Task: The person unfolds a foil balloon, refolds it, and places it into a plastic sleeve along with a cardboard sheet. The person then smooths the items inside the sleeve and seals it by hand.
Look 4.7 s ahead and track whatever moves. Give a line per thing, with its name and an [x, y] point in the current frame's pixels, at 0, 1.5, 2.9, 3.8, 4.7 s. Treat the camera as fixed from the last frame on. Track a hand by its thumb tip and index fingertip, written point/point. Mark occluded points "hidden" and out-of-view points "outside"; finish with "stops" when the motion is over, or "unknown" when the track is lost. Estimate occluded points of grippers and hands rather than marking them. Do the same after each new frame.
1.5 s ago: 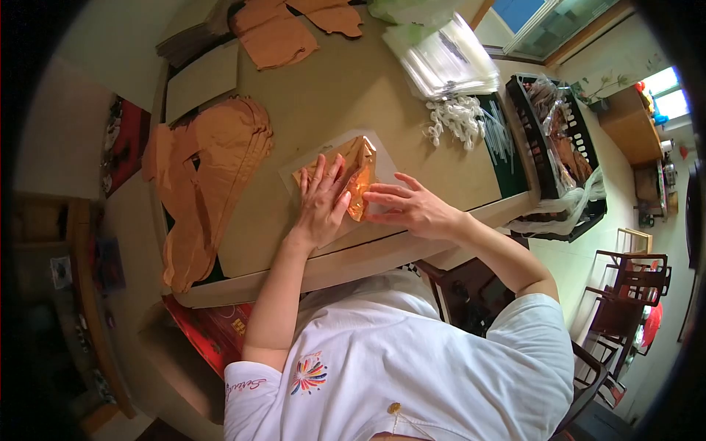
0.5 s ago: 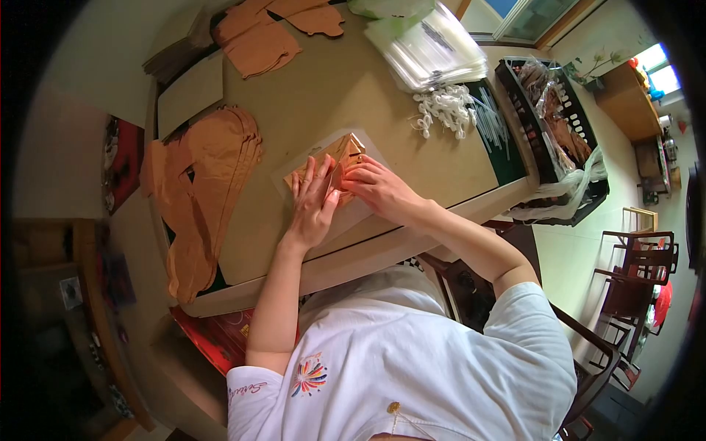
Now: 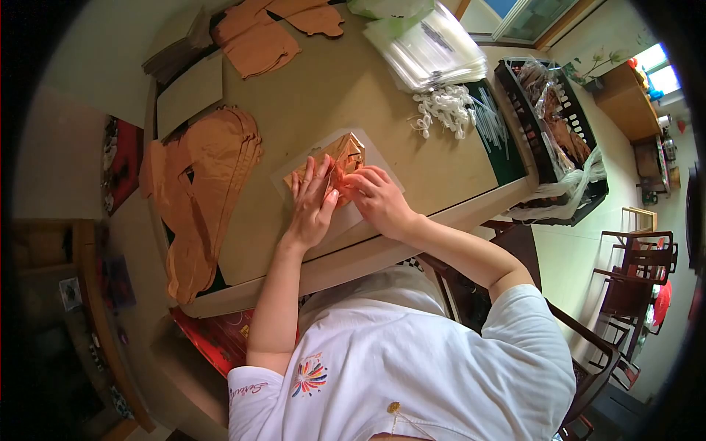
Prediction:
right hand: [354, 203]/[346, 192] [383, 199]/[360, 183] [373, 218]/[374, 211] [391, 215]/[369, 208] [385, 204]/[365, 194]

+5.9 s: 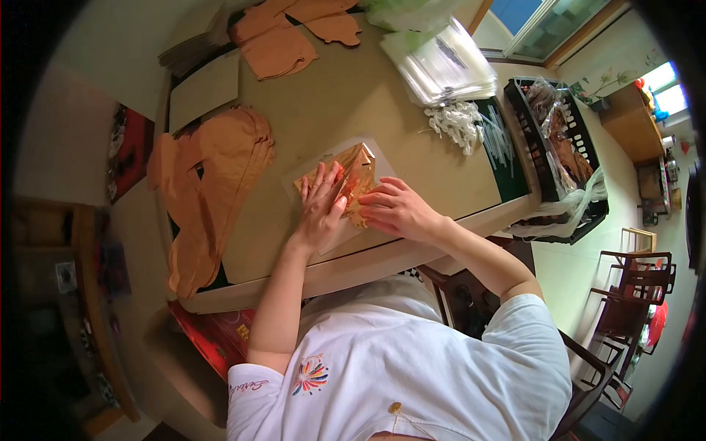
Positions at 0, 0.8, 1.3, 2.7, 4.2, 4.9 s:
right hand: [373, 223]/[363, 214] [368, 208]/[357, 200] [363, 210]/[350, 199] [362, 151]/[355, 140] [445, 52]/[442, 51] [368, 130]/[372, 125]

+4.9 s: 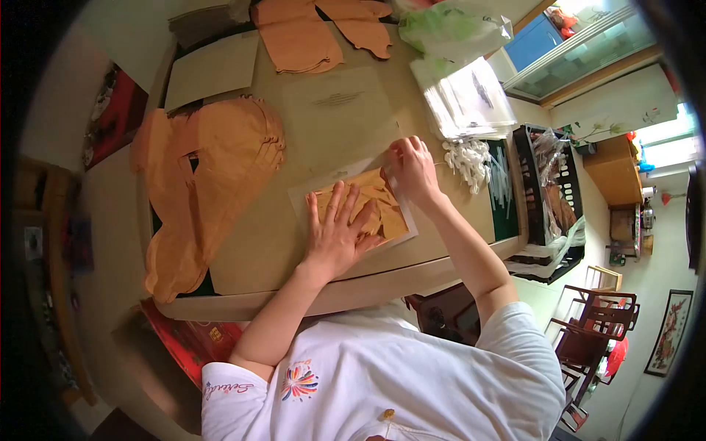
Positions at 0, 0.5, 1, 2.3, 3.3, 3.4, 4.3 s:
copper foil balloon: [355, 208] [361, 207] [419, 200] [412, 197] [378, 216] [374, 216] [355, 220]
white cardboard backing sheet: [353, 209] [354, 207] [415, 198] [407, 195] [377, 212] [373, 212] [353, 218]
clear plastic sleeve with printed text: [340, 112] [347, 109] [349, 107] [348, 107] [351, 141] stops
left hand: [375, 238]/[371, 201] [373, 240]/[370, 200] [341, 142]/[344, 123] [328, 135]/[332, 125] [332, 166]/[333, 164] [330, 173]/[332, 169] [305, 216]/[311, 202]
right hand: [389, 154]/[392, 149] [385, 198]/[392, 186] [453, 191]/[453, 194] [445, 187]/[453, 173] [410, 203]/[423, 185] [404, 205]/[417, 184] [360, 208]/[349, 191]

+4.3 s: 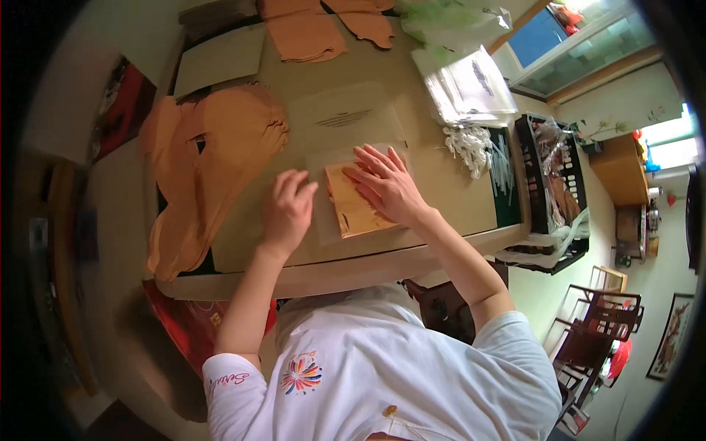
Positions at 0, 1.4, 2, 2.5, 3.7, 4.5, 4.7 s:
copper foil balloon: [355, 198] [361, 198] [360, 198] [360, 197] [355, 197] [370, 188] [372, 191]
left hand: [306, 195]/[313, 181] [340, 222]/[339, 201] [341, 223]/[341, 199] [343, 224]/[340, 199] [347, 233]/[340, 199] stops
right hand: [361, 187]/[350, 170] [341, 188]/[329, 173] [344, 189]/[333, 170] [343, 191]/[329, 176] [364, 181]/[358, 159] [372, 252]/[360, 224] [384, 256]/[376, 228]

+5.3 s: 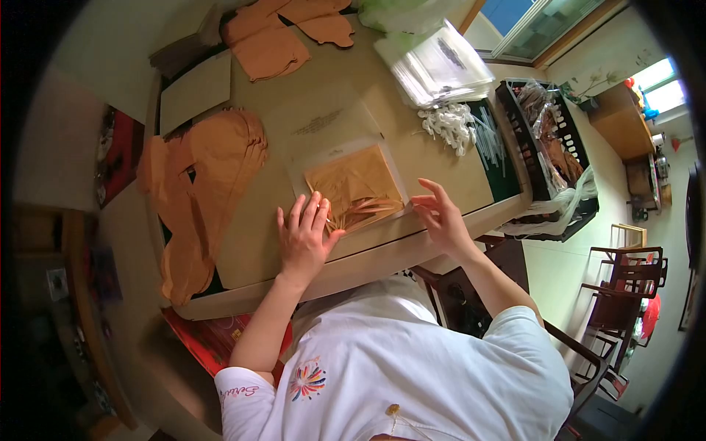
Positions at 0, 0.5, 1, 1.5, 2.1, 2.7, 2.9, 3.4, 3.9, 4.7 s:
copper foil balloon: [353, 189] [355, 190] [350, 187] [339, 173] [320, 172] [336, 161] [335, 162] [324, 167] [328, 158] [339, 166]
white cardboard backing sheet: [350, 186] [350, 186] [349, 185] [337, 174] [317, 169] [318, 154] [321, 158] [324, 164] [326, 164] [339, 168]
clear plastic sleeve with printed text: [323, 126] [323, 126] [323, 126] [323, 126] [323, 126] [323, 126] [323, 126] [317, 123] [324, 148] [338, 164]
left hand: [340, 232]/[326, 201] [339, 233]/[326, 201] [329, 226]/[324, 201] [302, 213]/[274, 185] [316, 172]/[313, 162] [282, 159]/[272, 146] [286, 155]/[269, 143] [332, 167]/[330, 155] [340, 183]/[350, 181] [356, 249]/[351, 226]
right hand: [421, 209]/[419, 184] [418, 196]/[420, 174] [395, 196]/[402, 153] [369, 201]/[341, 181] [355, 198]/[327, 182] [364, 182]/[350, 167] [362, 182]/[348, 170] [357, 195]/[328, 176] [353, 197]/[346, 188] [355, 209]/[354, 204]

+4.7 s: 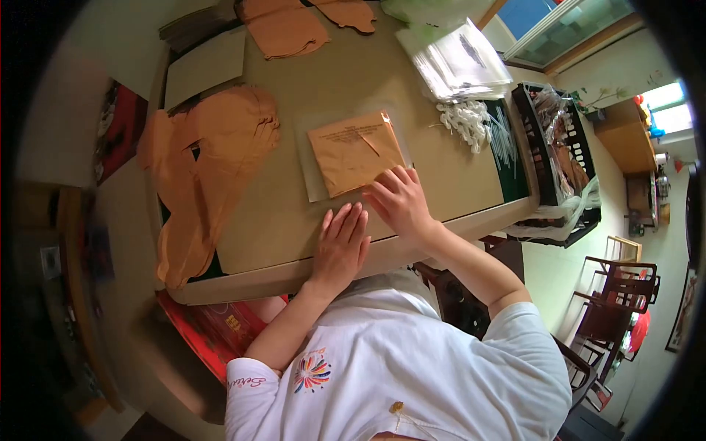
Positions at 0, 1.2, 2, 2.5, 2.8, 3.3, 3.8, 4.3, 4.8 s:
copper foil balloon: [356, 152] [349, 155] [351, 145] [348, 146] [349, 147] [346, 142] [346, 141] [348, 145] [350, 150]
white cardboard backing sheet: [353, 154] [347, 155] [350, 145] [347, 145] [348, 146] [345, 142] [345, 141] [346, 145] [349, 150]
small white ribbon bundle: hidden hidden [483, 152] [365, 193] [354, 186] hidden hidden hidden hidden
left hand: [367, 240]/[364, 215] [351, 201]/[361, 169] [340, 168]/[350, 152] [339, 168]/[349, 152] [338, 168]/[349, 153] [336, 172]/[350, 155] [333, 171]/[349, 154] [341, 181]/[353, 157] [349, 197]/[357, 170]
right hand: [370, 198]/[370, 192] [391, 203]/[383, 189] [481, 155]/[491, 151] [386, 198]/[386, 190] [353, 225]/[346, 205] [353, 208]/[353, 178] [351, 206]/[348, 181] [353, 209]/[350, 180] [506, 171]/[511, 174]

